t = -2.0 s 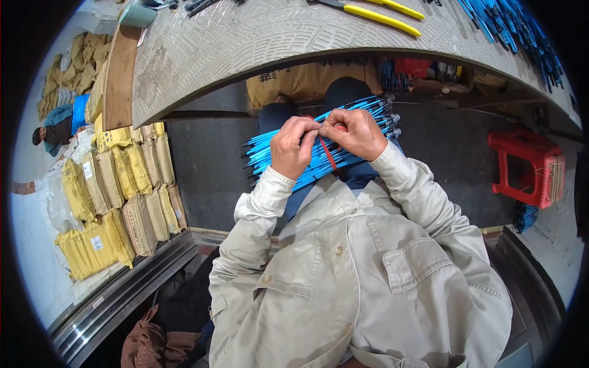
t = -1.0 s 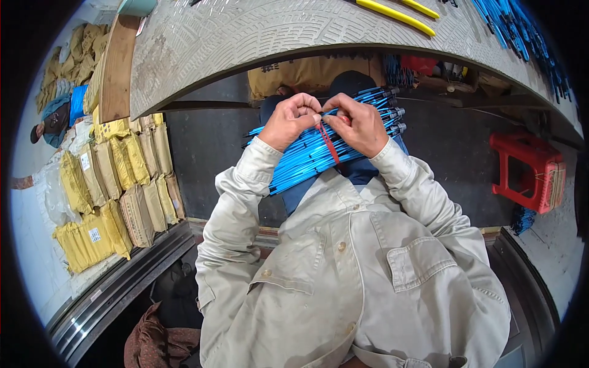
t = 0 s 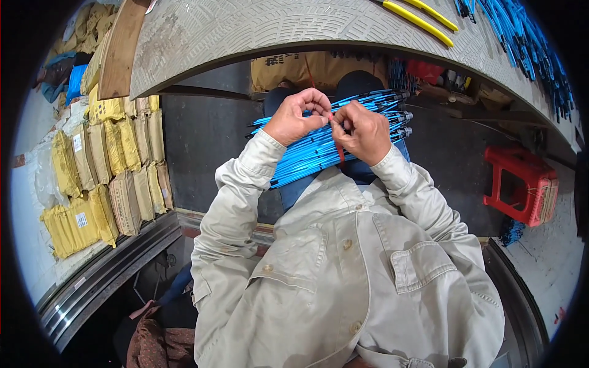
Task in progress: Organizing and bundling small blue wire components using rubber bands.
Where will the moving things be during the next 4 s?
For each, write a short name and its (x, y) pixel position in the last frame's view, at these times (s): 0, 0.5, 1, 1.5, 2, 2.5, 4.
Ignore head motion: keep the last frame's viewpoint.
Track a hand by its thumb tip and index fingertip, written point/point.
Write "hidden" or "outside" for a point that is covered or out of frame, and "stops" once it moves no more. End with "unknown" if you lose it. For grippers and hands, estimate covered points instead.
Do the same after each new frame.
large bundle of blue umbrella ribs: (327, 138) (328, 142) (330, 139) (329, 140) (328, 134) (318, 118) hidden
red tying string: (340, 149) (338, 145) (338, 143) (336, 139) (339, 132) (356, 118) hidden
left hand: (326, 121)/(330, 111) (331, 126)/(334, 122) (331, 130)/(332, 125) (316, 144)/(316, 143) (313, 146)/(315, 143) (338, 190)/(338, 183) (296, 142)/(294, 138)
right hand: (339, 121)/(343, 122) (341, 125)/(342, 125) (360, 108)/(353, 102) (357, 103)/(353, 100) (357, 114)/(356, 88) (364, 133)/(332, 87) (341, 25)/(322, 26)

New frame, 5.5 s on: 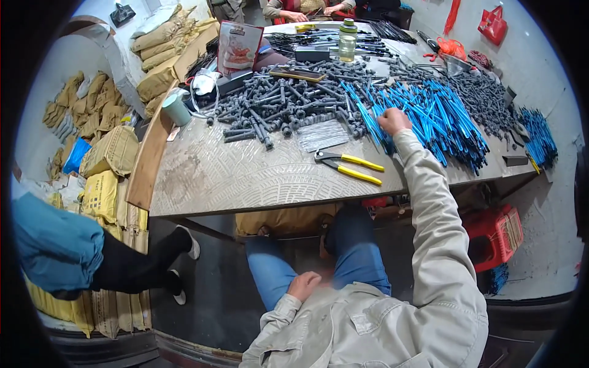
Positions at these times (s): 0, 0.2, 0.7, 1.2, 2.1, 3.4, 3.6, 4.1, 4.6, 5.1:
small bunch of blue ribs with black tips: (387, 115) (398, 106) (327, 166) (283, 198) (284, 203) (302, 210) (313, 217) (321, 220) (322, 214) (318, 215)
left hand: (318, 280)/(317, 279) (321, 270)/(325, 269) (282, 173)/(283, 155) (271, 192)/(265, 187) (268, 201)/(260, 187) (289, 195)/(289, 184) (292, 198)/(302, 189) (319, 201)/(336, 215) (328, 197)/(343, 193) (316, 191)/(321, 192)
right hand: (379, 120)/(387, 122) (398, 114)/(400, 118) (351, 194)/(345, 194) (301, 226)/(299, 219) (355, 103)/(363, 103) (366, 155)/(360, 152) (412, 121)/(419, 121) (406, 126)/(412, 128) (402, 142)/(405, 143) (426, 184)/(434, 178)

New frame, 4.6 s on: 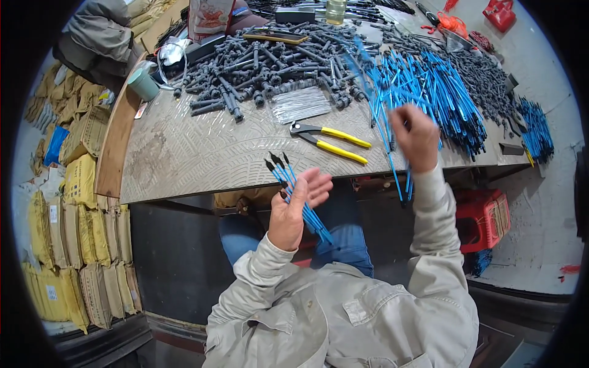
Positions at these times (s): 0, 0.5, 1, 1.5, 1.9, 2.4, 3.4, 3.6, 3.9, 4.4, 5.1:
small bunch of blue ribs with black tips: (297, 199) (292, 199) (292, 202) (304, 196) (314, 205) (312, 202) (300, 195) (293, 180) (282, 182) (285, 198) (289, 191)
left hand: (304, 180)/(322, 174) (290, 171)/(296, 172) (295, 175)/(295, 167) (306, 176)/(312, 175) (310, 177)/(321, 184) (312, 177)/(322, 180) (291, 166)/(306, 159) (285, 154)/(294, 144) (293, 167)/(281, 150) (278, 177)/(289, 170) (288, 170)/(299, 163)
right hand: (395, 117)/(398, 119) (418, 166)/(428, 159) (364, 207)/(372, 188) (395, 210)/(404, 193) (382, 178)/(389, 163) (388, 120)/(393, 114) (405, 126)/(407, 120) (357, 188)/(356, 179) (332, 207)/(326, 199) (373, 107)/(381, 107) (348, 202)/(355, 195)

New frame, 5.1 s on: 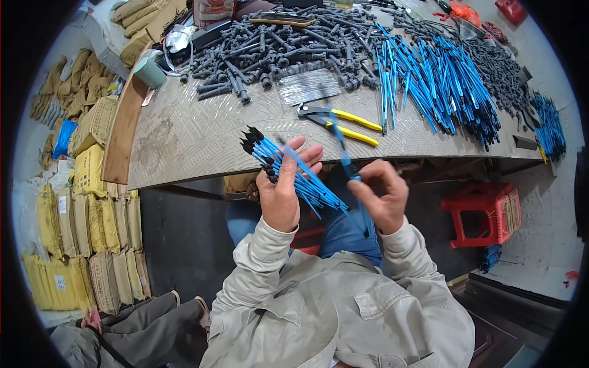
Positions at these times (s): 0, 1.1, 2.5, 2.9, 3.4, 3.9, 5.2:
small bunch of blue ribs with black tips: (293, 175) (296, 186) (296, 171) (287, 180) (282, 172) (288, 197) (279, 215)
left hand: (291, 154)/(304, 147) (301, 180)/(312, 172) (295, 155)/(303, 146) (282, 159)/(283, 151) (280, 164)/(288, 152) (279, 170)/(284, 157) (307, 221)/(281, 200)
right hand: (354, 187)/(362, 181) (390, 65)/(397, 73) (337, 189)/(342, 187) (326, 188)/(330, 186) (404, 58)/(413, 60) (381, 201)/(366, 201) (322, 237)/(326, 230)

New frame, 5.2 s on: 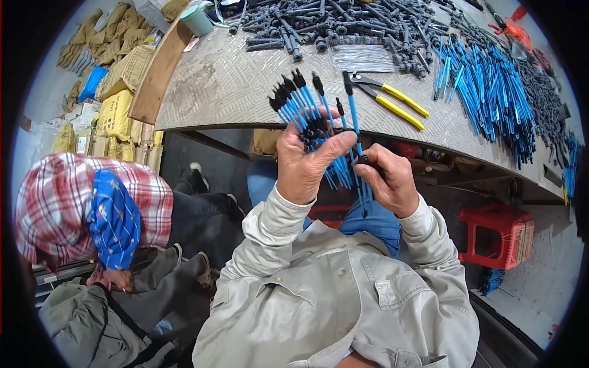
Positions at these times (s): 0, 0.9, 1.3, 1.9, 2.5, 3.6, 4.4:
small bunch of blue ribs with black tips: (322, 133) (332, 110) (348, 107) (372, 119) (363, 117) (302, 81) (315, 108)
left hand: (351, 140)/(331, 114) (349, 113)/(350, 90) (368, 130)/(374, 110) (381, 147)/(389, 129) (372, 145)/(377, 130) (317, 75)/(325, 57) (326, 131)/(336, 117)
right hand: (357, 172)/(362, 167) (352, 140)/(352, 136) (381, 116)/(379, 100) (375, 127)/(379, 116) (356, 125)/(356, 115) (337, 189)/(302, 204) (368, 28)/(359, 36)

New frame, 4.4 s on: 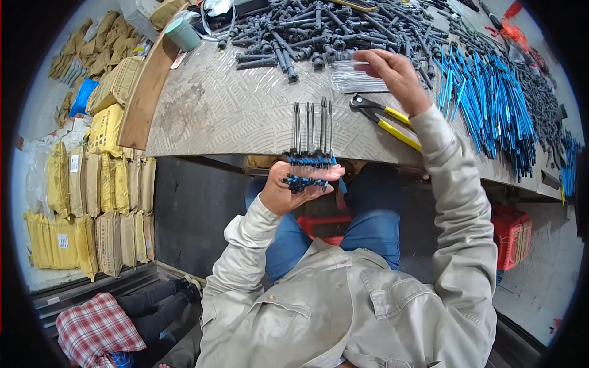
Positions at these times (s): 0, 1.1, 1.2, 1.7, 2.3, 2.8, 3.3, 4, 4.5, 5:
small bunch of blue ribs with black tips: (311, 167) (310, 152) stops
thin metal wire: hidden (336, 148) (331, 145) (329, 144) (325, 143) (321, 145) (322, 146) (329, 144) (323, 145) (321, 148)
left hand: (325, 194)/(335, 178) (322, 170)/(329, 156) stops
right hand: (368, 54)/(355, 60) (354, 154)/(352, 148) (354, 153)/(350, 147) (357, 150)/(346, 137) (355, 151)/(348, 140) (352, 153)/(344, 142) (354, 151)/(347, 141) (359, 153)/(350, 143) (358, 152)/(345, 143) (350, 151)/(340, 145)

